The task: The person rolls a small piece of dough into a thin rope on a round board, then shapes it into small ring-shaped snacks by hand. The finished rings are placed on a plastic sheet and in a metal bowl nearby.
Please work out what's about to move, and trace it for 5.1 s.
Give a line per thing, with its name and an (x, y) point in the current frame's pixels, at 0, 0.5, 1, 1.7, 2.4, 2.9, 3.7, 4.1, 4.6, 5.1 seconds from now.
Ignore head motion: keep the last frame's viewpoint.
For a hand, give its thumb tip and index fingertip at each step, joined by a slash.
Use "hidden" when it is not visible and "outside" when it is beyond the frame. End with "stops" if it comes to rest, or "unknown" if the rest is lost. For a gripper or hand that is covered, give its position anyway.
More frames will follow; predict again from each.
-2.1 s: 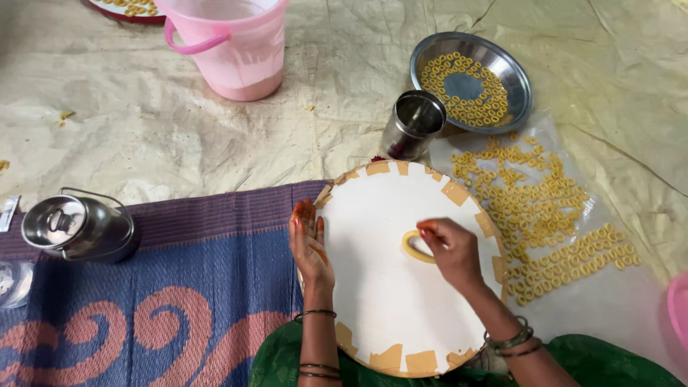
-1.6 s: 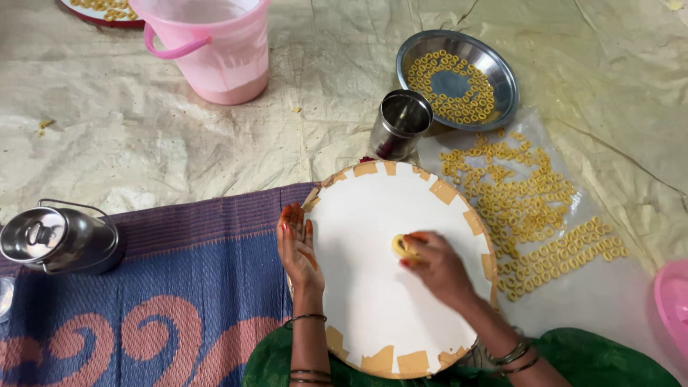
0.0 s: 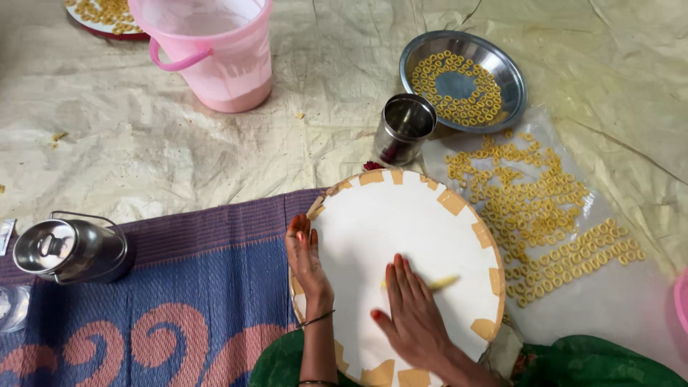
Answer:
yellow dough piece: (428, 285) (435, 252) (437, 247) hidden hidden hidden hidden hidden (403, 307) (408, 289)
round white board with taped rim: (397, 279) (399, 280) (396, 280) (396, 277) (403, 279) (409, 275) (402, 264) stops
left hand: (299, 233)/(296, 216) (302, 234)/(297, 217) (301, 231)/(297, 215) (308, 230)/(301, 212) (428, 323)/(378, 256) (438, 383)/(416, 292) (405, 278)/(378, 249) (385, 254)/(346, 226) (376, 247)/(347, 221) (357, 239)/(340, 211)
right hand: (374, 309)/(394, 263) (369, 239)/(380, 202) (459, 207)/(445, 217) (381, 289)/(386, 252) (377, 249)/(375, 215) (377, 245)/(376, 212) (384, 235)/(383, 203) (377, 241)/(392, 201) (400, 329)/(409, 287) (371, 225)/(378, 194)

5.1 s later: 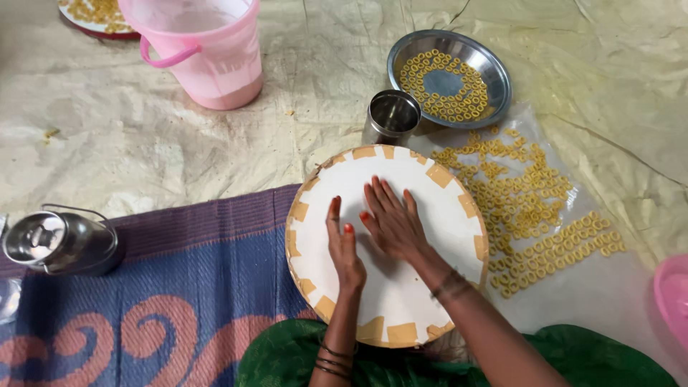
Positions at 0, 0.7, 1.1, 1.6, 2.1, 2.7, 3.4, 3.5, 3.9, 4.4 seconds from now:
yellow dough piece: (399, 275) (404, 254) hidden hidden hidden hidden (372, 238) (374, 246) (381, 282) (377, 248)
left hand: (348, 224)/(333, 199) (340, 221)/(328, 197) (328, 221)/(322, 196) (330, 223)/(323, 200) (326, 224)/(322, 201) (327, 224)/(322, 200) (325, 225)/(321, 202) (325, 225)/(321, 202) stops
right hand: (363, 214)/(370, 184) (420, 295)/(417, 271) (368, 257)/(370, 221) (371, 293)/(362, 253) (358, 233)/(361, 196) (353, 206)/(350, 177) (351, 202)/(351, 174) (356, 213)/(358, 180) (376, 286)/(365, 251) (375, 234)/(380, 199)

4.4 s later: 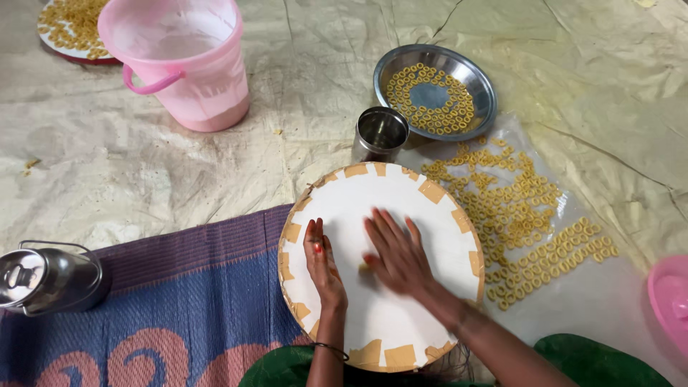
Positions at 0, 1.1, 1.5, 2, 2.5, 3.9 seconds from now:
yellow dough piece: (368, 267) (399, 285) (379, 235) (398, 275) (388, 236) (404, 274)
right hand: (365, 253)/(368, 216) (405, 285)/(399, 246) (370, 203)/(372, 172) (389, 281)/(386, 244) (348, 210)/(345, 181) (365, 303)/(356, 270)

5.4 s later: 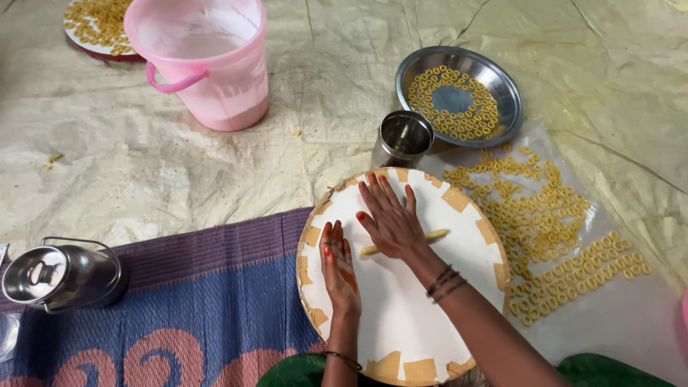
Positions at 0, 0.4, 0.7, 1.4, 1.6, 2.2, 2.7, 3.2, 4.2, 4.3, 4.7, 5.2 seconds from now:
yellow dough piece: (405, 242) (428, 294) (421, 273) (428, 289) (428, 287) (417, 265) (420, 260) (429, 269) (426, 266) (429, 271) (421, 244) (430, 268)
right hand: (360, 214)/(363, 182) (404, 327)/(408, 278) (397, 280)/(388, 241) (420, 318)/(419, 273) (425, 309)/(415, 266) (415, 253)/(413, 218) (419, 244)/(410, 213) (436, 258)/(427, 225) (432, 256)/(425, 224) (437, 262)/(429, 229) (378, 220)/(380, 189) (397, 272)/(390, 239)

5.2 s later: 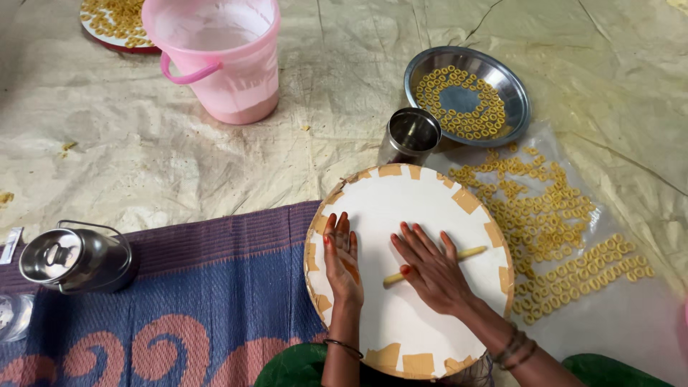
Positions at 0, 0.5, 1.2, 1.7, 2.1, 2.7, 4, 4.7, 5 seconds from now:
yellow dough piece: (434, 264) (422, 236) (437, 277) (421, 241) (437, 279) (418, 233) (431, 269) (399, 272) (397, 239)
left hand: (325, 238)/(333, 215) (318, 243)/(320, 218) (319, 242)/(319, 217) (319, 241)/(319, 215) (317, 240)/(319, 215) (317, 240)/(318, 214) (393, 249)/(370, 220) (369, 259)/(349, 230) (335, 232)/(325, 211)
right hand: (401, 267)/(395, 234) (349, 216)/(354, 183) (377, 313)/(385, 269) (346, 235)/(349, 200) (377, 318)/(375, 276) (368, 209)/(372, 178) (406, 285)/(402, 247) (407, 259)/(411, 226) (389, 200)/(396, 170)

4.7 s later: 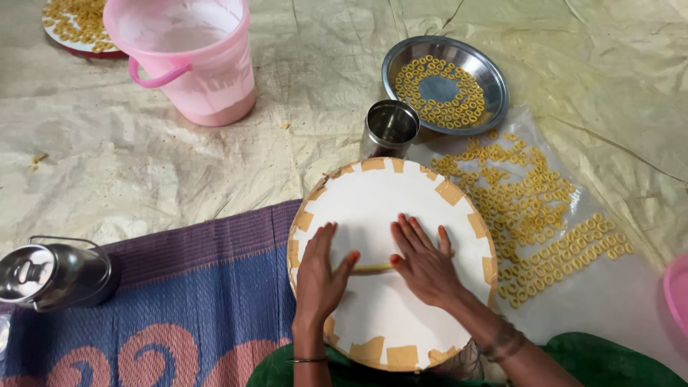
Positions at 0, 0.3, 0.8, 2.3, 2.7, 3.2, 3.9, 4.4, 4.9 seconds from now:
yellow dough piece: (385, 267) (382, 234) (399, 286) (377, 226) (388, 236) (393, 253) (399, 270) (393, 233) (398, 245)
round white board with taped rim: (392, 263) (393, 265) (398, 276) (392, 260) stops
left hand: (354, 255)/(333, 228) (317, 230)/(308, 210) (312, 229)/(309, 203) (342, 238)/(315, 216) (321, 236)/(306, 213) (310, 238)/(301, 210) (303, 236)/(297, 208) stops
right hand: (393, 253)/(396, 221) (373, 196)/(378, 165) (393, 289)/(390, 250) (436, 214)/(437, 199) (388, 212)/(390, 180) (405, 240)/(411, 203) (422, 270)/(430, 226) (398, 211)/(403, 175) (385, 234)/(395, 196)

